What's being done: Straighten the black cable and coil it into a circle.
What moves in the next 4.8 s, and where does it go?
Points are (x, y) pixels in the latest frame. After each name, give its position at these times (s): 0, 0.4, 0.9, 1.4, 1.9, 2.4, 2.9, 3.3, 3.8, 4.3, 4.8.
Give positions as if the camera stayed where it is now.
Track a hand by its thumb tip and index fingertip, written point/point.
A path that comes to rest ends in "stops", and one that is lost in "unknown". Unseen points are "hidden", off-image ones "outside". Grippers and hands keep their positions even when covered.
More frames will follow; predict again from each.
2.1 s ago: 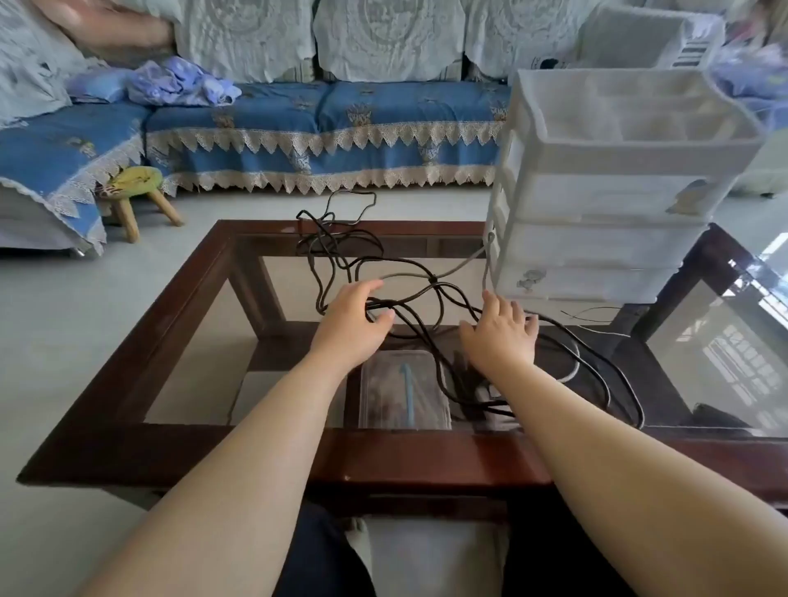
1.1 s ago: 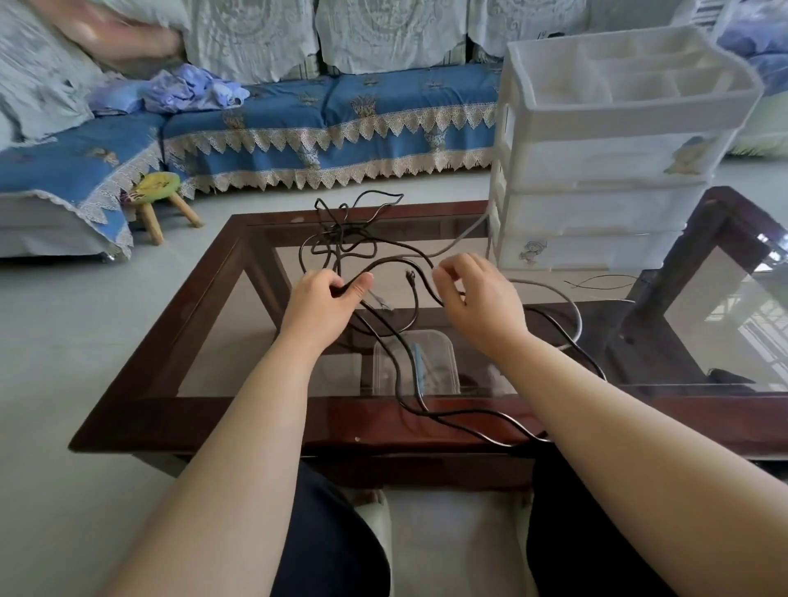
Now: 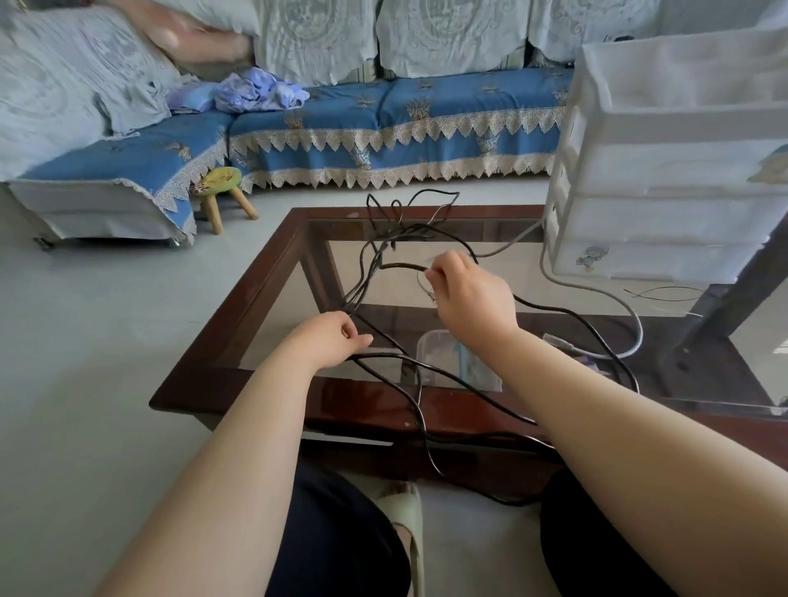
black cable: (394, 351) (380, 345) (390, 349) (401, 334) (408, 335) (409, 319) (410, 301) (408, 335) (427, 350) (442, 349) (399, 303)
left hand: (372, 332)/(357, 336) (348, 286)/(335, 277) (352, 299)/(368, 293) (399, 302)/(397, 296) (392, 272)/(406, 289) (356, 222)/(361, 269) (311, 230)/(339, 236) (402, 261)/(410, 285) (432, 286)/(423, 309) (437, 265)/(434, 297) (342, 249)/(346, 262)
right hand: (430, 268)/(439, 273) (423, 268)/(429, 280) (423, 299)/(430, 315) (409, 274)/(408, 254) (428, 281)/(433, 273) (472, 225)/(479, 240) (436, 278)/(447, 287) (412, 334)/(414, 330) (420, 289)/(440, 275) (444, 264)/(461, 280) (500, 256)/(499, 285)

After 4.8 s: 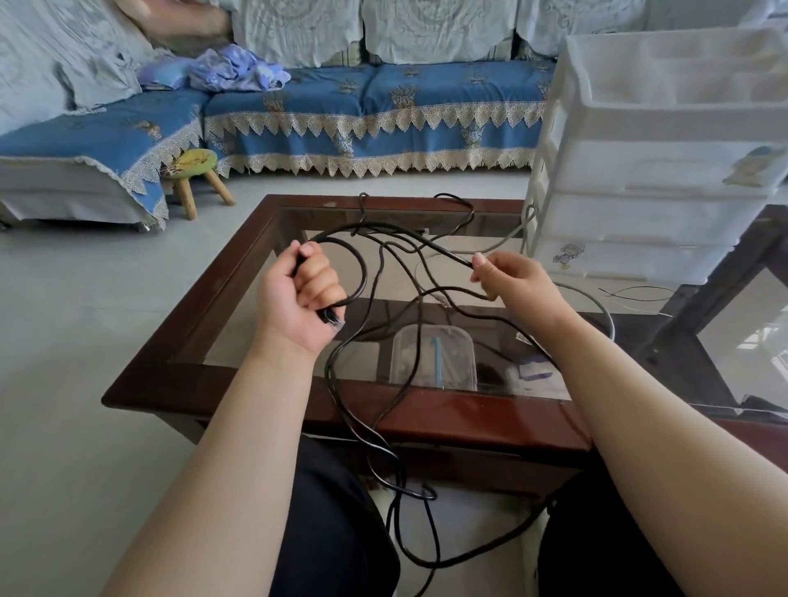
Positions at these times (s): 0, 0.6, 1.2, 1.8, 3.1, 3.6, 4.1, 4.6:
black cable: (366, 302) (375, 337) (406, 340) (413, 312) (424, 350) (427, 351) (437, 351) (371, 293)
left hand: (308, 243)/(308, 257) (334, 238)/(358, 268) (424, 286)/(426, 313) (377, 250)/(386, 282) (411, 285)/(411, 306) (411, 281)/(412, 304) (411, 264)/(411, 299) (311, 241)/(314, 266)
right hand: (473, 254)/(471, 284) (385, 353)/(408, 346) (393, 290)/(421, 271) (434, 254)/(421, 299) (410, 285)/(418, 282) (419, 273)/(438, 285) (430, 252)/(437, 308) (439, 269)/(431, 277)

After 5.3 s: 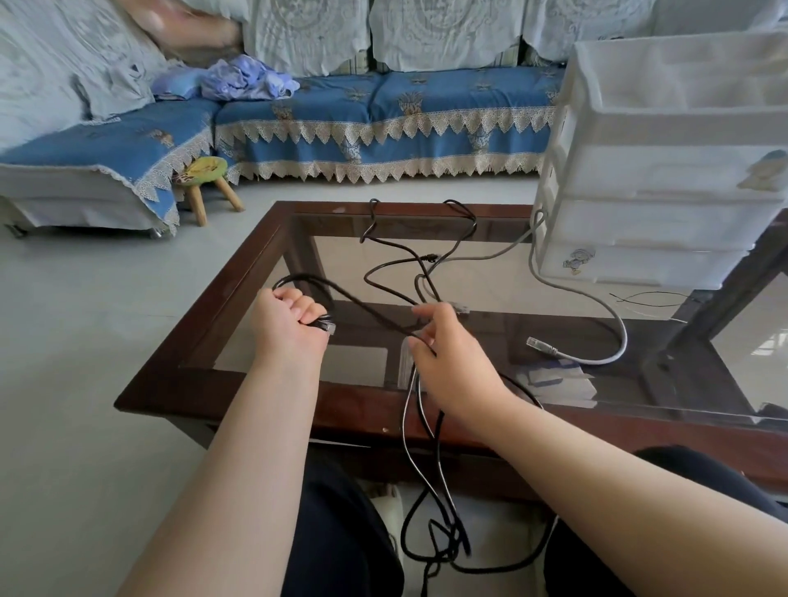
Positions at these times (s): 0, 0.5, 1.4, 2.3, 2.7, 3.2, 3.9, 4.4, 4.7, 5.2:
black cable: (376, 318) (384, 361) (434, 384) (427, 400) (429, 364) (436, 361) (370, 297) (354, 289) (399, 300) (416, 363)
left hand: (283, 291)/(286, 301) (383, 277)/(387, 317) (431, 309)/(421, 337) (440, 308)/(415, 360) (405, 271)/(401, 322) (416, 280)/(435, 319) (309, 266)/(315, 277) (286, 252)/(308, 267) (363, 245)/(384, 280) (449, 296)/(446, 339)
right hand: (413, 332)/(414, 305) (393, 358)/(386, 352) (409, 328)/(425, 325) (404, 339)/(434, 335) (438, 286)/(439, 305) (452, 272)/(448, 300) (414, 336)/(409, 346) (440, 307)/(444, 317) (437, 347)/(428, 342) (423, 329)/(448, 303)

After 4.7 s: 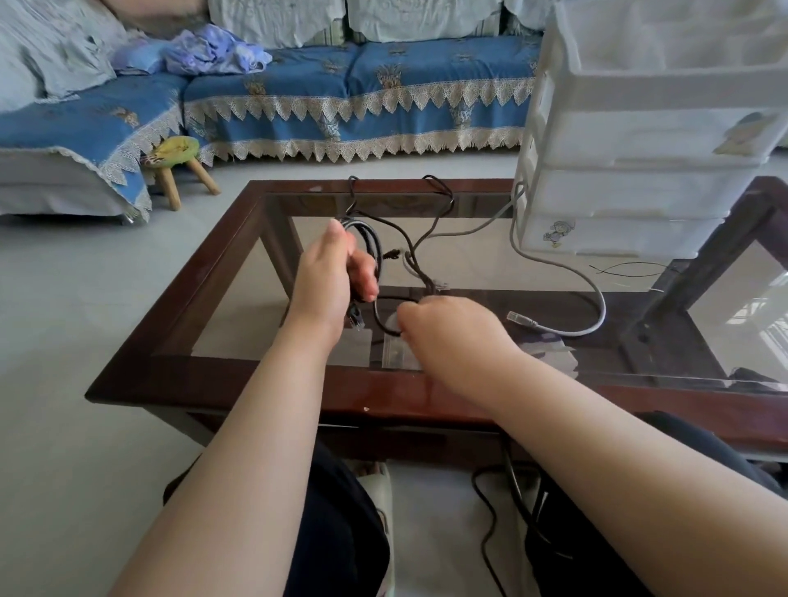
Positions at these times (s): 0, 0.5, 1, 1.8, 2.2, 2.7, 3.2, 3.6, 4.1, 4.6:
black cable: (374, 277) (393, 341) (388, 307) (373, 323) (407, 304) (386, 277) (317, 280) (355, 296) (413, 343) (439, 346)
left hand: (334, 221)/(357, 256) (426, 271)/(424, 315) (400, 249)/(369, 283) (375, 256)/(350, 302) (361, 229)/(367, 280) (333, 225)/(333, 252) (242, 245)/(276, 264) (321, 221)/(348, 261) (411, 262)/(418, 315) (438, 284)/(417, 324)
right hand: (415, 324)/(406, 319) (399, 305)/(424, 278) (400, 328)/(401, 324) (464, 217)/(487, 196) (444, 245)/(435, 274) (420, 288)/(390, 284) (418, 347)/(388, 313) (394, 345)/(371, 332) (402, 291)/(426, 294) (433, 292)/(454, 297)

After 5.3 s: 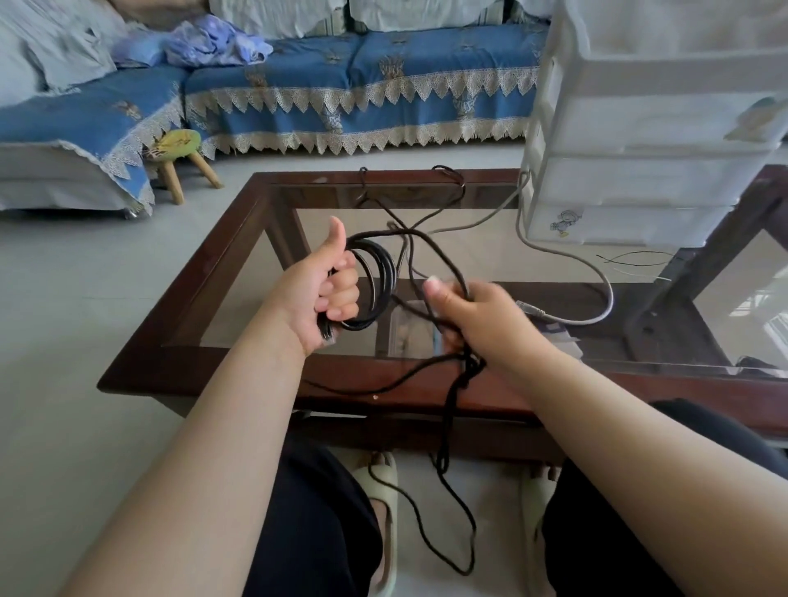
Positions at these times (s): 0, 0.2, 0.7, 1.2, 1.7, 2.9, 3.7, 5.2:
black cable: (379, 286) (395, 308) (392, 274) (279, 252) (359, 261) (398, 322) (417, 291) (427, 295)
left hand: (340, 219)/(344, 268) (397, 270)/(357, 286) (350, 216)/(353, 258) (225, 235)/(236, 259) (313, 219)/(323, 251) (423, 242)/(417, 310) (402, 224)/(385, 288) (383, 226)/(398, 285)
right hand: (422, 280)/(438, 314) (478, 228)/(463, 263) (447, 260)/(434, 281) (385, 404)/(365, 364) (415, 302)/(437, 240) (417, 287)/(419, 305) (439, 358)/(462, 348) (499, 213)/(502, 226)

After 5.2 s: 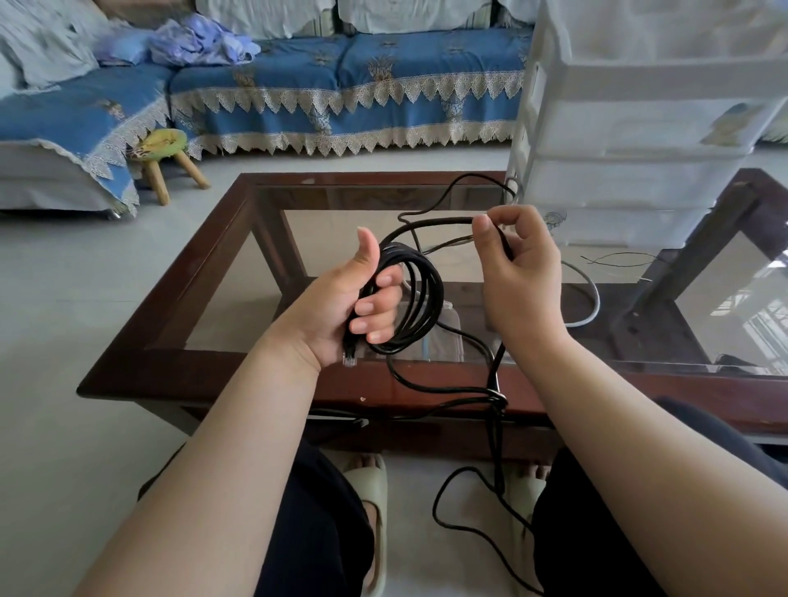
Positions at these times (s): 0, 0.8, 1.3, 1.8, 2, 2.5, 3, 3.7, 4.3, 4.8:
black cable: (412, 295) (404, 291) (303, 263) (379, 282) (397, 318) (423, 329) (420, 340) (323, 258) (383, 292) (359, 273)
left hand: (368, 227)/(384, 285) (393, 237)/(400, 264) (246, 234)/(265, 259) (380, 238)/(378, 293) (404, 248)/(395, 302) (424, 253)/(424, 307) (439, 301)/(431, 325) (270, 211)/(280, 253) (382, 247)/(352, 282) (318, 220)/(329, 266)
right hand: (483, 214)/(486, 227) (452, 251)/(438, 280) (387, 335)/(394, 327) (402, 351)/(390, 342) (408, 295)/(405, 291) (407, 273)/(458, 292) (438, 293)/(483, 326) (402, 411)/(402, 378) (475, 230)/(458, 250) (411, 318)/(409, 287)

